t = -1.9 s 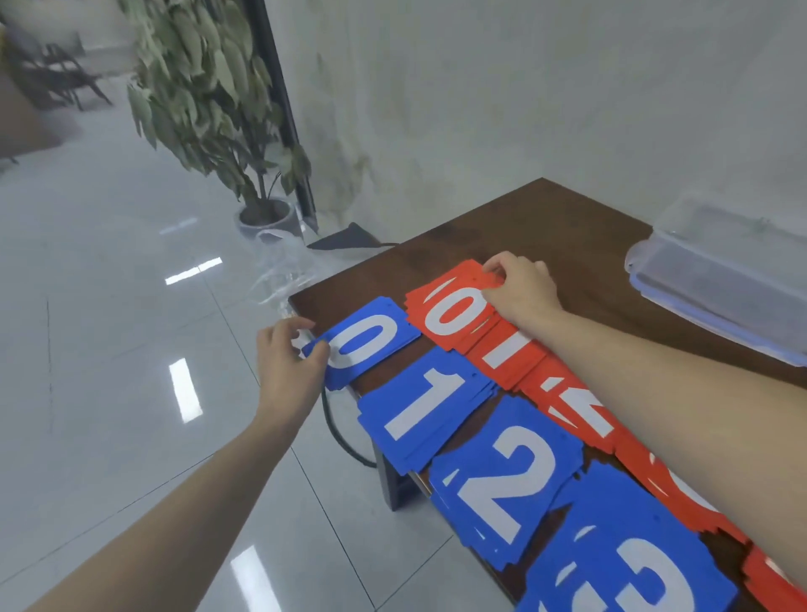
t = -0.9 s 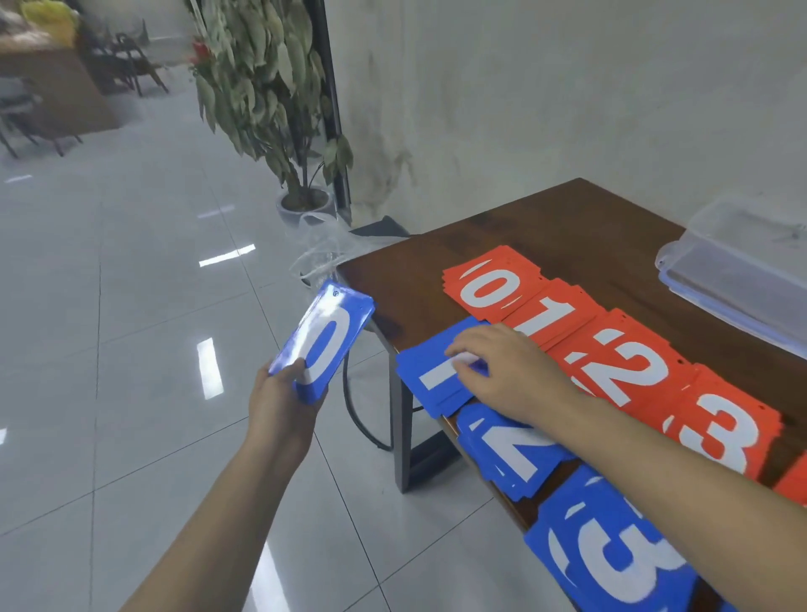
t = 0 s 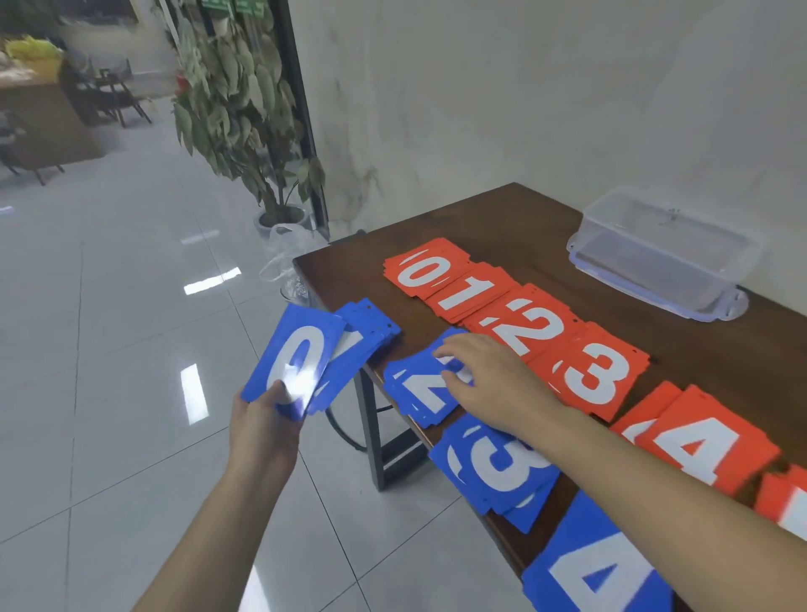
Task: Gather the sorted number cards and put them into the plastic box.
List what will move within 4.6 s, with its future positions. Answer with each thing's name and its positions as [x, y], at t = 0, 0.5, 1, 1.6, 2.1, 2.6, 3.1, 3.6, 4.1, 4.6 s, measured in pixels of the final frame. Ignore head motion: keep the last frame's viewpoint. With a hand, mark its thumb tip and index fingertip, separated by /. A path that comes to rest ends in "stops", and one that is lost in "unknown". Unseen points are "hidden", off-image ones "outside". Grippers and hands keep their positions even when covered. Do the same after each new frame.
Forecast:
blue number card stack with 0 on top: [296, 361] [357, 407] [357, 421] [410, 458] [424, 524] [495, 562] [485, 552] [476, 535] [555, 594] outside
blue 1 card pile: [353, 341] [433, 399] [439, 424] [524, 502] outside hidden hidden hidden hidden hidden
blue 3 card pile: [497, 463] [497, 463] [492, 442] [490, 443] [498, 449] hidden hidden hidden hidden hidden
blue 4 card pile: [598, 568] [598, 568] [598, 568] [598, 568] [580, 552] [580, 573] [583, 488] hidden hidden hidden
blue 5 card pile: hidden outside outside outside outside outside outside [575, 555] hidden hidden
left hand: [289, 390]/[284, 365] [348, 432]/[349, 416] [354, 455]/[347, 422] [401, 486]/[383, 464] [425, 577]/[420, 542] [483, 600]/[476, 573] [477, 595]/[473, 560] [461, 571]/[461, 531] outside/[498, 568] outside
right hand: [444, 368]/[433, 350] [430, 410]/[428, 396] [538, 443]/[528, 416] [503, 486]/[504, 443] [664, 588]/[634, 547] outside/[648, 593] outside [574, 597]/[617, 526] outside/[667, 496] outside

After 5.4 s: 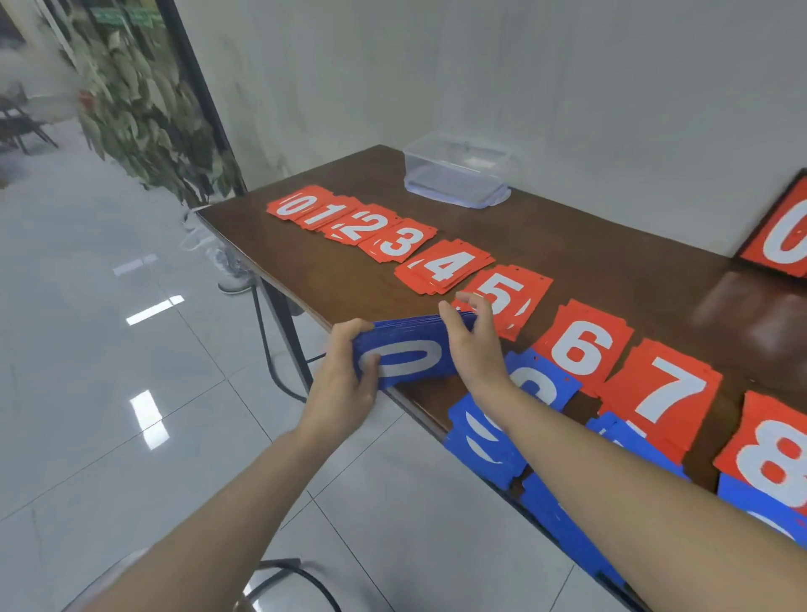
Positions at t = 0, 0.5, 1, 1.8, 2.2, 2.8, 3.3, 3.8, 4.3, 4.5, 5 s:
blue number card stack with 0 on top: [407, 353] [398, 342] [381, 357] [427, 417] [483, 489] [547, 541] [611, 596] outside outside outside outside
blue 6 card pile: [504, 423] [504, 423] [500, 411] [514, 412] [572, 476] [675, 519] [736, 587] outside hidden hidden hidden
blue 7 card pile: [583, 505] [583, 505] [583, 505] [587, 508] [586, 514] [688, 582] hidden hidden hidden hidden hidden
blue 8 card pile: [767, 509] [767, 509] [767, 509] [767, 509] [767, 509] [714, 546] [686, 597] outside hidden hidden hidden
left hand: [373, 352]/[373, 327] [374, 341]/[375, 316] [368, 378]/[352, 352] [425, 445]/[422, 422] [482, 521]/[484, 499] [549, 587]/[553, 558] outside/[615, 607] outside outside outside outside
right hand: [442, 298]/[450, 296] [427, 302]/[433, 316] [524, 411]/[520, 392] [587, 460]/[578, 432] [590, 522]/[574, 483] outside/[770, 585] outside outside outside outside outside

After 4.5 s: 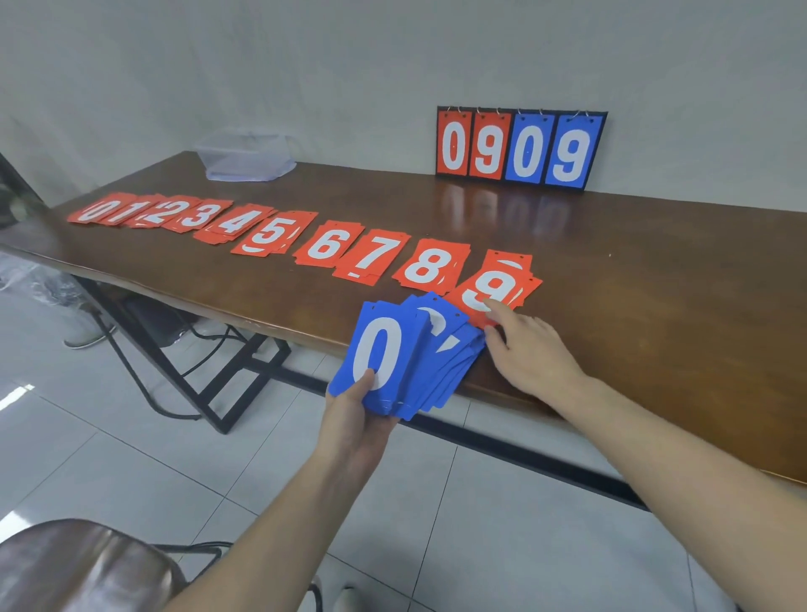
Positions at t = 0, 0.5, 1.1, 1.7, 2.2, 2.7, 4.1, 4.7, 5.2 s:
blue number card stack with 0 on top: [378, 355] [391, 299] [426, 321] [430, 331] [371, 267] [336, 213] hidden hidden hidden
red number card stack with 0 on top: [100, 209] [100, 209] [100, 209] [100, 209] [100, 209] [100, 209] [100, 209] [66, 251] [37, 250]
left hand: [379, 374]/[375, 362] [373, 307]/[359, 284] [398, 322]/[388, 281] [386, 325]/[383, 289] [328, 268]/[312, 237] [278, 204]/[268, 195] [42, 211]/[38, 210] [18, 237]/[10, 253] [3, 240]/[1, 239]
right hand: [491, 327]/[484, 303] [471, 253]/[463, 257] [460, 276]/[463, 277] [454, 276]/[450, 290] [380, 234]/[392, 241] [322, 198]/[321, 194] [109, 205]/[117, 203] [51, 228]/[58, 226] [122, 203]/[136, 203]

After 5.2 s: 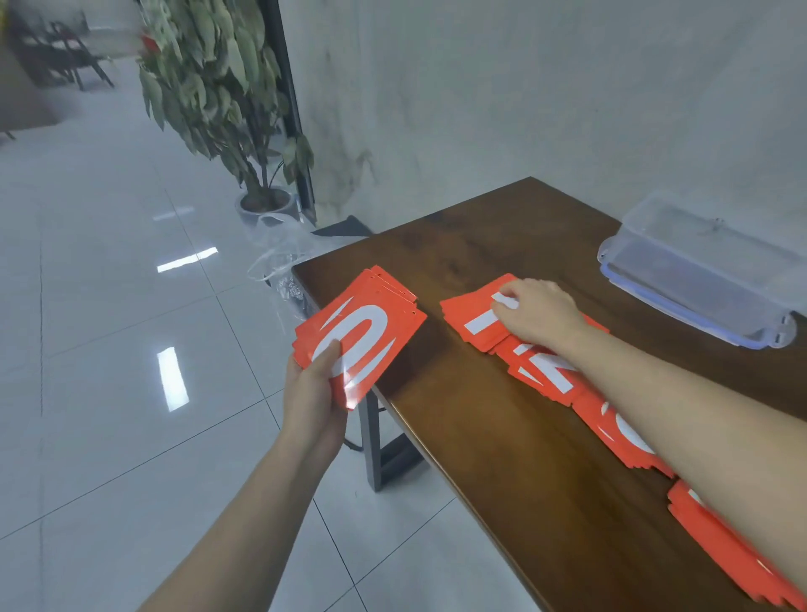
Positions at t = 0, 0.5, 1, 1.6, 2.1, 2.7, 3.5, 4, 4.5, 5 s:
red number card stack with 0 on top: [358, 337] [383, 381] [384, 372] [414, 426] [461, 486] [513, 598] [518, 591] outside outside outside
red 1 card pile: [484, 315] [431, 358] [454, 353] hidden hidden hidden hidden hidden hidden hidden
red 2 card pile: [549, 368] [549, 368] [550, 356] [503, 412] [597, 474] hidden hidden hidden hidden hidden
red 3 card pile: [620, 432] [620, 432] [620, 432] [620, 432] [595, 454] [660, 587] hidden hidden hidden hidden
red 4 card pile: [725, 540] [725, 540] [725, 540] [725, 540] [725, 540] outside outside hidden hidden hidden
left hand: [342, 341]/[335, 326] [358, 377]/[343, 369] [361, 381]/[362, 374] [393, 440]/[381, 420] [471, 544]/[472, 525] outside outside outside outside outside
right hand: [497, 302]/[502, 292] [429, 357]/[420, 317] [562, 344]/[561, 327] [535, 404]/[493, 359] [627, 453]/[605, 421] [757, 518]/[729, 460] [759, 602]/[693, 535] outside outside outside

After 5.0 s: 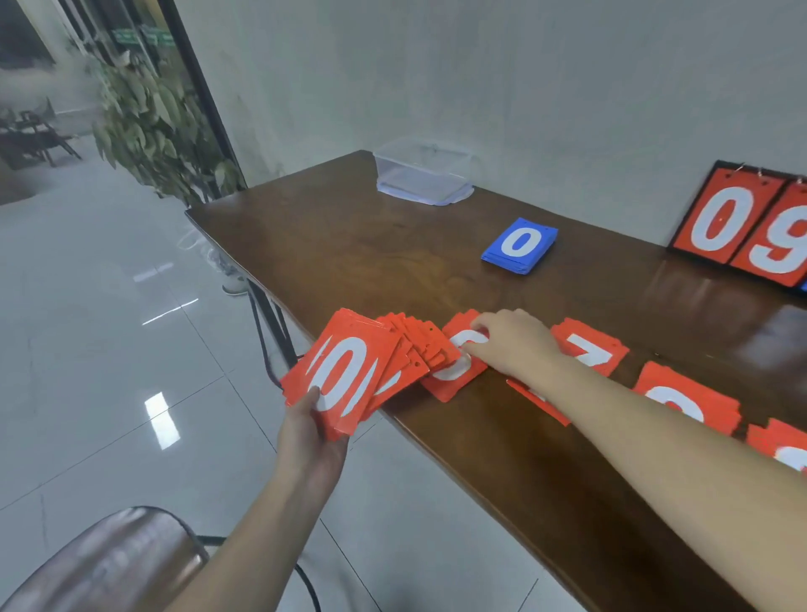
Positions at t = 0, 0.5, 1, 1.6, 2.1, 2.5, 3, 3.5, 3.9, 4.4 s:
red number card stack with 0 on top: [340, 372] [369, 370] [401, 389] [418, 408] [443, 421] [453, 459] [487, 468] [504, 530] [546, 538] [550, 563]
red 7 card pile: [583, 357] [583, 357] [583, 357] [583, 357] [547, 361] [503, 424] [559, 424] hidden hidden hidden
red 8 card pile: [683, 400] [683, 400] [683, 400] [683, 400] [683, 400] [683, 400] [635, 419] [585, 524] [656, 539] hidden
red 9 card pile: [782, 447] [782, 447] [782, 447] [782, 447] [782, 447] [782, 447] [782, 447] [782, 447] [765, 494] [635, 563]
left hand: [324, 385]/[331, 375] [345, 373]/[314, 345] [383, 396]/[324, 330] [394, 404]/[378, 353] [428, 436]/[394, 412] [447, 475]/[423, 455] [484, 492]/[465, 470] [506, 560]/[479, 520] [550, 577]/[529, 539] [552, 594]/[519, 546]
right hand: [465, 344]/[472, 327] [414, 331]/[434, 321] [461, 336]/[464, 348] [489, 336]/[462, 359] [580, 370]/[565, 352] [545, 439]/[505, 390] [666, 423]/[658, 394] [621, 508]/[597, 446] [797, 492]/[786, 447] [690, 535]/[645, 495]

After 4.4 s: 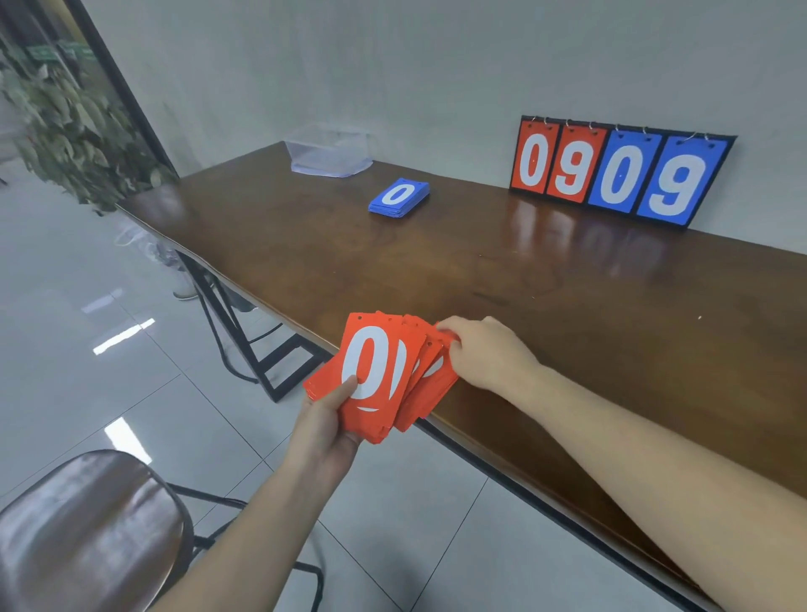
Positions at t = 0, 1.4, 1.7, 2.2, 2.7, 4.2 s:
red number card stack with 0 on top: [371, 368] [423, 321] [417, 320] [397, 313] [376, 258] [389, 182]
left hand: [362, 376]/[354, 365] [410, 317]/[378, 271] [374, 282]/[368, 279] [373, 274]/[372, 274] [373, 236]/[373, 227] [289, 136]/[284, 131]
right hand: [455, 337]/[440, 327] [451, 273]/[454, 292] [464, 276]/[457, 287] [448, 272]/[441, 292] [417, 200]/[430, 196] [331, 141]/[357, 145]

